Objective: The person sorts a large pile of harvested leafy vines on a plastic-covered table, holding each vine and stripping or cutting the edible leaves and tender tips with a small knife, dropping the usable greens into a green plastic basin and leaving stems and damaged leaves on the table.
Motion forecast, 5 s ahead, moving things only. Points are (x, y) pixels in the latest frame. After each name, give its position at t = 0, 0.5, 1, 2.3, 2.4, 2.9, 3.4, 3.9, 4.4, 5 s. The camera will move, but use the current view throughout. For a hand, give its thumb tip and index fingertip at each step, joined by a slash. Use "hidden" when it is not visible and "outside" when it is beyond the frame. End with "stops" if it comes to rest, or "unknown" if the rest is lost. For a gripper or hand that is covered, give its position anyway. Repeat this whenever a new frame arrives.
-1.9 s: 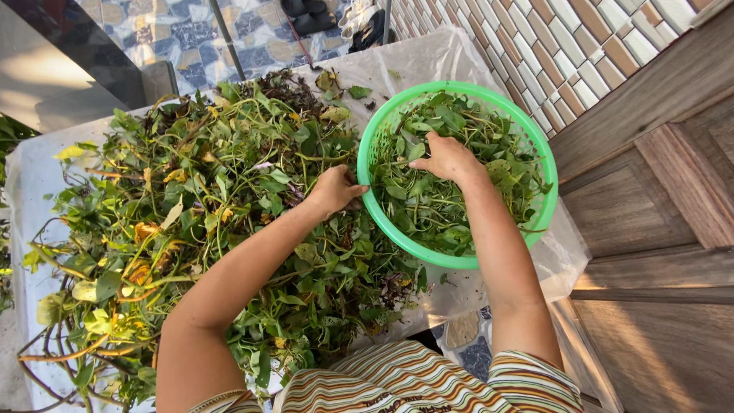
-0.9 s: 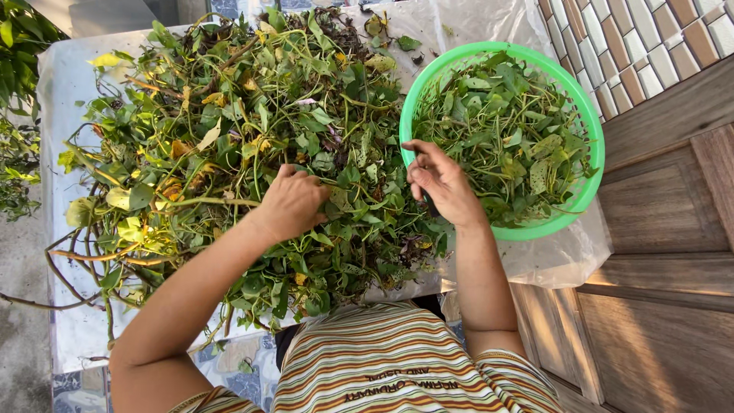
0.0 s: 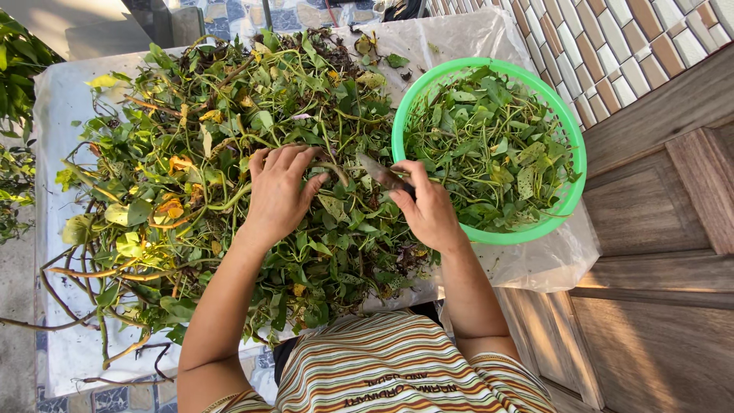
small knife with dark handle: (384, 174) (373, 184) (461, 127) (376, 155) (370, 159) (329, 198) (355, 166) (398, 149) (347, 154) (410, 141)
thick vine with yellowed leaves: (292, 169) (339, 171) (323, 168) (317, 162) (315, 168) (305, 203) (305, 199) (294, 190) (300, 191) (302, 198)
left hand: (326, 176)/(317, 147) (348, 178)/(349, 165) (328, 173)/(326, 158) (314, 178)/(294, 160) (324, 181)/(312, 165) (329, 214)/(339, 204) (313, 209)/(310, 195) (313, 185)/(318, 183) (307, 191)/(311, 187) (313, 197)/(313, 191)
right hand: (390, 190)/(399, 167) (386, 193)/(373, 176) (466, 138)/(516, 114) (383, 162)/(369, 149) (378, 166)/(365, 149) (345, 207)/(334, 174) (365, 175)/(376, 158) (394, 157)/(375, 151) (363, 166)/(368, 128) (387, 142)/(403, 111)

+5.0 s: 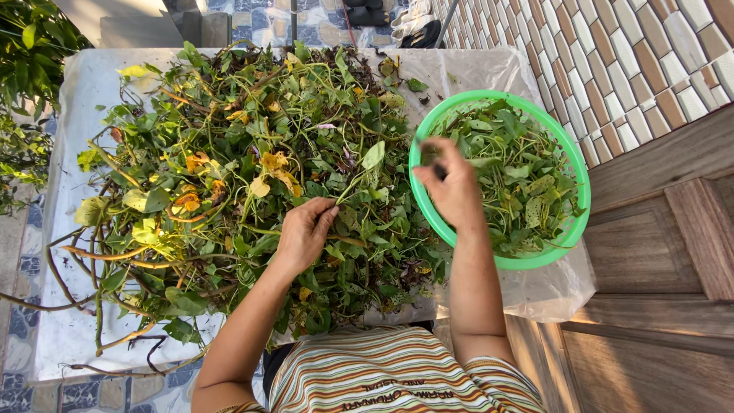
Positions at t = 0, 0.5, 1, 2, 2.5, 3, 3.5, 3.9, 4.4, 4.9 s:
small knife with dark handle: (434, 164) (370, 171) (360, 197) (364, 195) (440, 177) (422, 163) (444, 162) (440, 167) (383, 136) (350, 125)
thick vine with yellowed leaves: (321, 210) (337, 212) (332, 198) (345, 190) (380, 165) (368, 184) (391, 191) (362, 178) (353, 188) (333, 189)
left hand: (335, 210)/(333, 204) (344, 221)/(339, 210) (350, 211)/(344, 208) (363, 203)/(365, 190) (331, 168)/(316, 147) (352, 183)/(355, 185) (370, 201)/(368, 193) (324, 204)/(328, 191) (318, 213)/(322, 200) (313, 205)/(308, 200)
right hand: (411, 163)/(429, 135) (373, 182)/(385, 165) (370, 207)/(377, 180) (378, 204)/(383, 180) (444, 184)/(441, 170) (428, 180)/(432, 169) (445, 147)/(447, 148) (421, 164)/(439, 126) (375, 157)/(361, 129) (352, 130)/(352, 125)

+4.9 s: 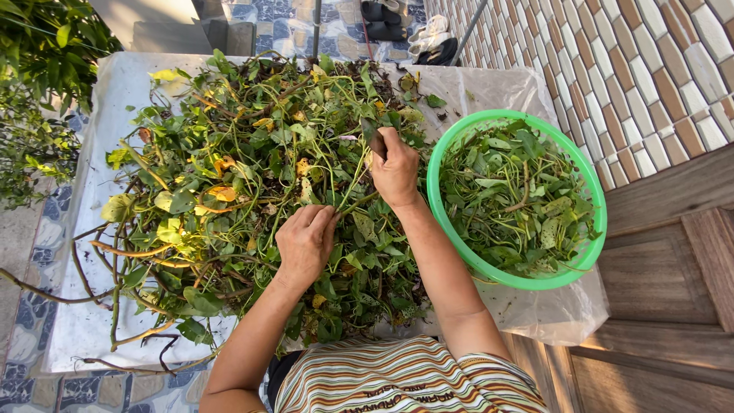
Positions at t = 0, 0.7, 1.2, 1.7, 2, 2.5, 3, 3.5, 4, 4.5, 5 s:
small knife with dark handle: (375, 140) (361, 173) (424, 171) (412, 210) (410, 193) (407, 220) (382, 190) (372, 208) (479, 187) (509, 180) (522, 193)
thick vine with yellowed leaves: (356, 201) (340, 195) hidden hidden hidden hidden hidden hidden hidden hidden hidden
thin green leafy shoot: hidden hidden (325, 156) (364, 172) (382, 180) (366, 180) (338, 170) (410, 175) (519, 168) hidden hidden
small sprig with yellow leaves: hidden hidden hidden hidden hidden hidden hidden hidden hidden (406, 180) (494, 118)
left hand: (335, 216)/(331, 210) (334, 207)/(328, 203) (324, 201)/(303, 168) (375, 209)/(378, 202) (388, 215)/(389, 214) (375, 221)/(372, 220) (340, 215)/(339, 217) (352, 217)/(360, 217) (420, 188)/(413, 183) (399, 172)/(405, 169) (458, 147)/(459, 127)
right hand: (377, 145)/(377, 140) (357, 187)/(360, 156) (406, 176)/(409, 179) (412, 227)/(404, 199) (412, 202)/(419, 189) (410, 222)/(402, 189) (402, 201)/(394, 189) (386, 216)/(379, 184) (465, 194)/(489, 154) (513, 194)/(538, 180) (519, 207)/(538, 185)

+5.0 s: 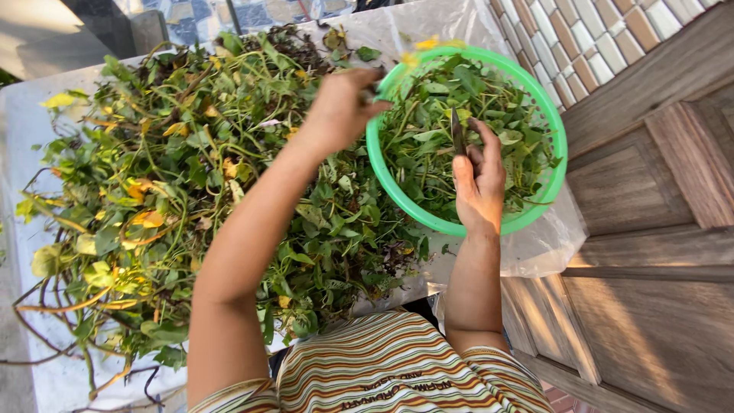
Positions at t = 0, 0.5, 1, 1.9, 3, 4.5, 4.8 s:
small knife with dark handle: (458, 138) (368, 188) (368, 189) (361, 184) (372, 145) (308, 181) (320, 171)
long branching leafy vine: hidden (247, 91) (243, 68) (171, 96) (318, 131) (262, 200) (268, 199)
left hand: (380, 103)/(376, 79) (318, 198)/(318, 177) (275, 90)/(269, 55) outside (285, 135)/(293, 90) (243, 215)/(248, 194) (248, 221)/(250, 192)
right hand: (456, 154)/(474, 124) (362, 203)/(366, 180) (357, 199)/(362, 179) (354, 200)/(358, 175) (379, 163)/(387, 132) (320, 193)/(307, 170) (330, 172)/(312, 155)

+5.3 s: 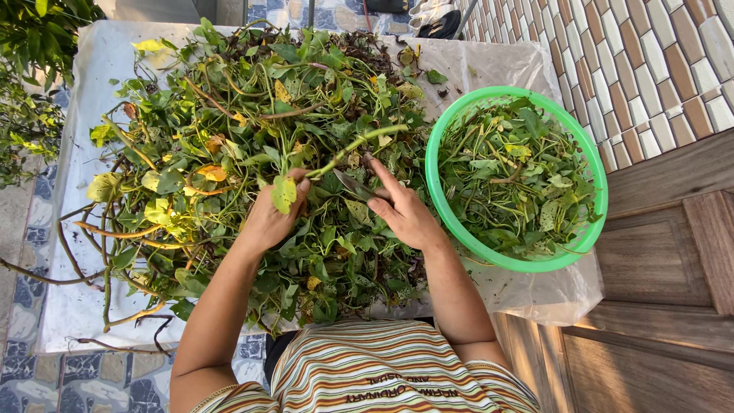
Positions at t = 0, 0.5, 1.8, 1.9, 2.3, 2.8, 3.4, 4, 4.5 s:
small knife with dark handle: (358, 187) (357, 172) (356, 178) (373, 175) (372, 173) (390, 152) (471, 139) (504, 136) (394, 152)
long branching leafy vine: (321, 171) (322, 174) (300, 141) (299, 141) (309, 149) (349, 169) (382, 164) (351, 180) (347, 149)
left hand: (308, 183)/(313, 181) (306, 183)/(313, 193) (290, 161)/(300, 168) (288, 160)/(300, 167) (300, 165)/(308, 173) (304, 147)/(296, 124) (347, 179)/(355, 161) (343, 189)/(344, 184) (323, 164)/(336, 156)
right hand: (370, 202)/(377, 159) (368, 188)/(362, 155) (368, 189)/(375, 146) (369, 184)/(400, 142) (375, 192)/(405, 149) (398, 167)/(399, 155) (469, 148)/(467, 141) (502, 138)/(533, 125) (413, 149)/(380, 157)

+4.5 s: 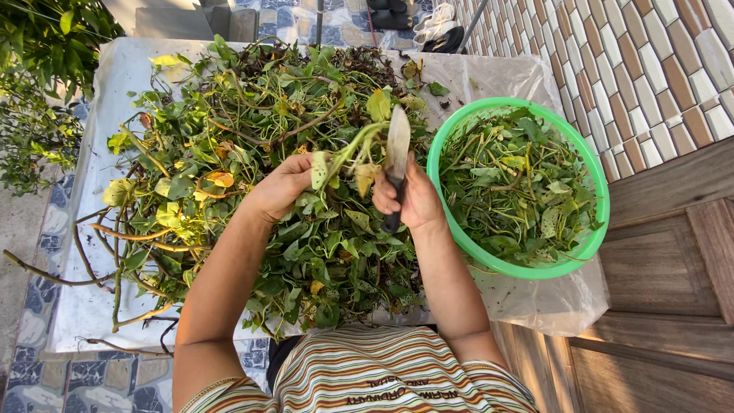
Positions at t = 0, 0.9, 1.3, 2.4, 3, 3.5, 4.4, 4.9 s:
small knife with dark handle: (396, 158) (407, 153) (409, 156) hidden (458, 182) (416, 168) (394, 159) (399, 163)
long branching leafy vine: (350, 155) (345, 149) (348, 167) (311, 148) (383, 143) (371, 136) (374, 169) (375, 181)
left hand: (326, 169)/(339, 162) (333, 99)/(339, 97) (344, 107)/(342, 111) (287, 41)/(292, 31) (345, 91)/(345, 85) (349, 100)/(347, 95) (362, 182)/(358, 174) (367, 199)/(364, 183)
right hand: (413, 155)/(382, 163) (418, 149)/(397, 144) (412, 157)/(401, 150) (358, 192)/(339, 168) (455, 201)/(474, 156) (407, 183)/(416, 163) (379, 173)/(376, 177) (380, 181)/(380, 187)

